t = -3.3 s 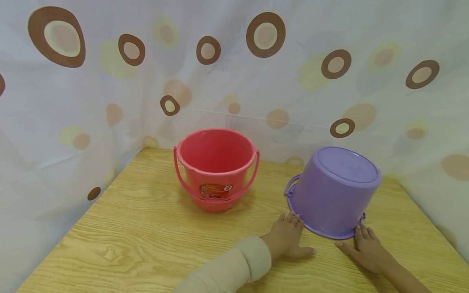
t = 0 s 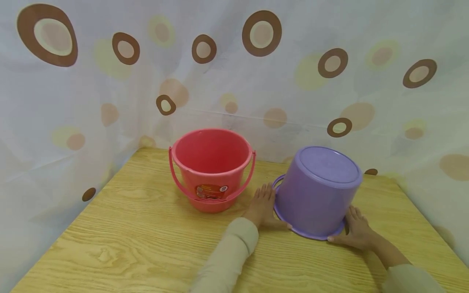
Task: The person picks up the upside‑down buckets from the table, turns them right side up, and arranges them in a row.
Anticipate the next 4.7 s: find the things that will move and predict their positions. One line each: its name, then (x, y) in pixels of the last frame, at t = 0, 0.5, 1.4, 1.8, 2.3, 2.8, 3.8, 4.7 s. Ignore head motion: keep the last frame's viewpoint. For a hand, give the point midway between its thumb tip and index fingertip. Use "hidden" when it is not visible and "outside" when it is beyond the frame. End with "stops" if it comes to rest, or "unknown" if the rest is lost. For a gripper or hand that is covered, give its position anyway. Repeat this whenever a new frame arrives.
purple plastic bucket: (317, 193) (317, 193) (317, 193) (317, 192) (315, 188) (315, 187) (313, 183) (314, 174)
right hand: (337, 215) (337, 216) (334, 218) (333, 218) (335, 216) (340, 218) (342, 211) (350, 200)

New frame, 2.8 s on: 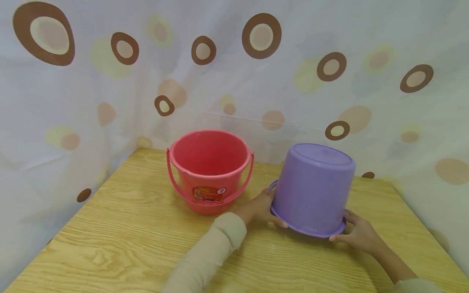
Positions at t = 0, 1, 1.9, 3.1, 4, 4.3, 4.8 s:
purple plastic bucket: (313, 190) (311, 186) (312, 177) (319, 180) (320, 185) stops
left hand: (285, 203) (286, 199) (287, 195) (283, 173) (284, 165) stops
right hand: (338, 221) (340, 214) (348, 204) (363, 191) (368, 180) (370, 179) (370, 174)

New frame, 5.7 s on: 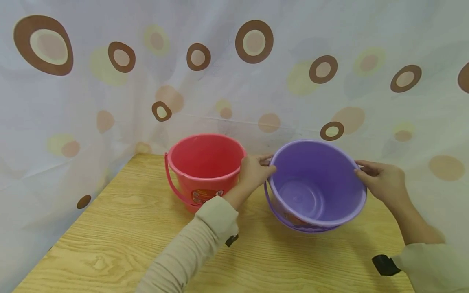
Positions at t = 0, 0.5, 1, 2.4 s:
right hand: (357, 165) (350, 160) (346, 158) (350, 162)

